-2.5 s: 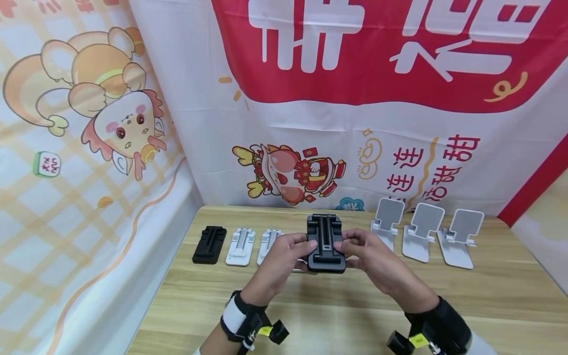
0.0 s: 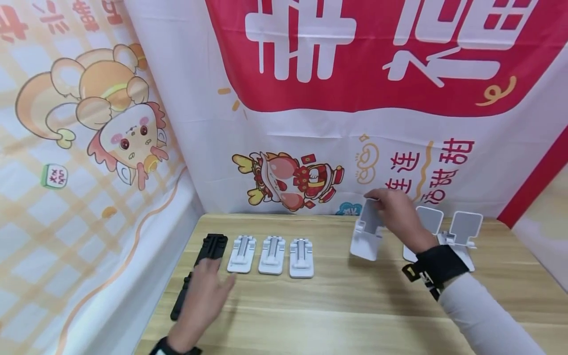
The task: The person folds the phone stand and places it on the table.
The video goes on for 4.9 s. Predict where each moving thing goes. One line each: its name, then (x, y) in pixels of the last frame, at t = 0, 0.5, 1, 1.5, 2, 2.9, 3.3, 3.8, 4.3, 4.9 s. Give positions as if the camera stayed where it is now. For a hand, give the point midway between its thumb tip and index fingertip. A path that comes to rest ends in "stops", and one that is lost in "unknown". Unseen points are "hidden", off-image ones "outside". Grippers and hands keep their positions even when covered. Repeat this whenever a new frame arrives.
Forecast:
white folding phone stand: (367, 231) (328, 260) (329, 257) (334, 258) (326, 257) (302, 247) (315, 255) (317, 259) (315, 260) (311, 254)
left hand: (226, 268) (315, 262) (314, 261) (318, 259) (312, 258) (288, 241) (299, 247) (300, 246) (301, 250) (309, 257)
right hand: (365, 201) (323, 218) (324, 226) (324, 231) (323, 225) (302, 256) (319, 240) (319, 246) (320, 249) (314, 253)

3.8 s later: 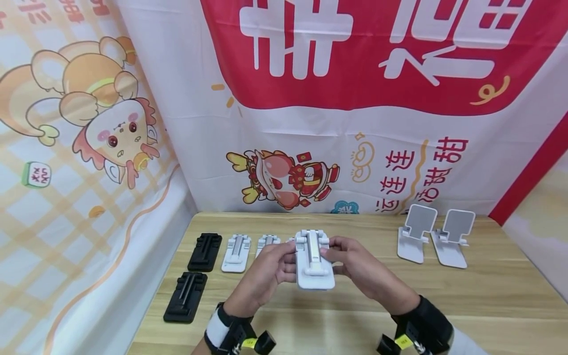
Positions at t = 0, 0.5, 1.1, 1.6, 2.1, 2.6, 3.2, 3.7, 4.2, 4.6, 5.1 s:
white folding phone stand: (314, 259) (312, 260) (308, 254) (266, 275) (227, 294) (229, 294) (220, 297) stops
white folding phone stand: (415, 234) (415, 234) (415, 234) (415, 234) (413, 234) (413, 234) (351, 248) (328, 271) (327, 261) (327, 267) (318, 263)
left hand: (296, 245) (297, 249) (305, 256) (263, 280) (223, 300) (225, 286) (307, 262) (315, 276) (314, 267) (317, 270) (308, 264)
right hand: (316, 246) (316, 249) (310, 253) (352, 229) (413, 205) (410, 207) (355, 214) (324, 236) (318, 240) (317, 238) (321, 235)

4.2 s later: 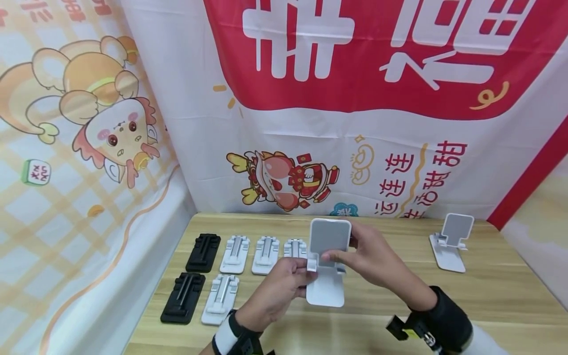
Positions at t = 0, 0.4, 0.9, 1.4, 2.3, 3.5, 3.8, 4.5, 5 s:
white folding phone stand: (328, 263) (327, 270) (317, 265) (298, 250) (311, 258) (305, 257) (278, 274) (259, 299) (255, 308)
left hand: (314, 269) (316, 272) (308, 265) (289, 248) (295, 249) (302, 262) (275, 278) (255, 299) (262, 283)
right hand: (318, 242) (317, 240) (322, 237) (294, 273) (315, 247) (311, 258) (363, 232) (443, 218) (431, 215)

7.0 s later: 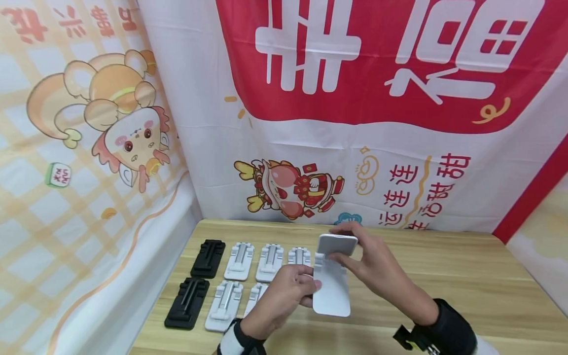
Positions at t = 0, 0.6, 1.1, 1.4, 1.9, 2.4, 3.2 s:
white folding phone stand: (333, 274) (311, 261) (315, 263) (320, 267) (318, 273) (315, 283) (298, 310)
left hand: (317, 279) (297, 260) (295, 260) (301, 263) (301, 257) (301, 273) (284, 310)
right hand: (328, 243) (306, 282) (323, 246) (325, 254) (324, 259) (320, 271) (304, 303)

